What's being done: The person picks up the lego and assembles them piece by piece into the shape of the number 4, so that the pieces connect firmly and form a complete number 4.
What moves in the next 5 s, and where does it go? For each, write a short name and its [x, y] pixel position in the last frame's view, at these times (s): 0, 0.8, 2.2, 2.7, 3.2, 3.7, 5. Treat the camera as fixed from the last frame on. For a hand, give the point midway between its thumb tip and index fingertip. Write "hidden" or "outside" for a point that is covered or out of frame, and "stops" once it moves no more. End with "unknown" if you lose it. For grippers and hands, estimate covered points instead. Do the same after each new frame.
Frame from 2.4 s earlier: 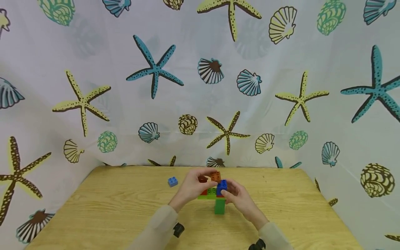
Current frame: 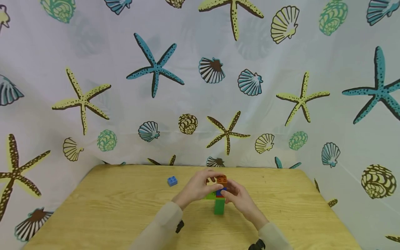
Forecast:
light blue lego brick: [172, 181] [172, 181] [172, 181] [173, 181] [172, 180] [173, 184] [183, 178]
left hand: [211, 174] [196, 167] [171, 168] [165, 173] [166, 174] [168, 178] [177, 171]

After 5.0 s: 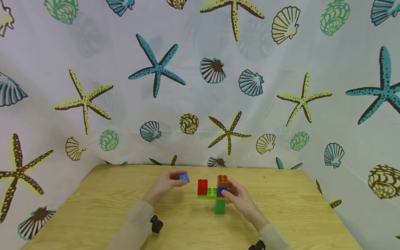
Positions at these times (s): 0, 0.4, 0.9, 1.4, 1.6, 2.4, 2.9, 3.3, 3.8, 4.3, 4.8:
light blue lego brick: [184, 178] [188, 174] [195, 175] [202, 179] stops
left hand: [178, 171] [182, 168] [188, 169] [195, 172] [195, 172] [196, 169] [197, 170] [197, 171] [194, 173] [192, 180] [191, 181]

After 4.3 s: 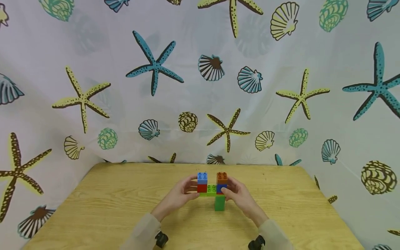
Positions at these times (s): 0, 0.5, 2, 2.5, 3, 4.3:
brown lego brick: [222, 178] [221, 178] [213, 167] [210, 170] [210, 171] [208, 178]
light blue lego brick: [202, 178] [202, 178] [195, 167] [194, 169] [193, 171] [192, 177]
multicolored lego assembly: [214, 193] [214, 193] [208, 187] [206, 188] [205, 189] [204, 193]
left hand: [191, 177] [190, 179] [182, 169] [182, 171] [182, 172] [181, 178]
right hand: [209, 176] [208, 178] [203, 174] [201, 176] [201, 178] [199, 181]

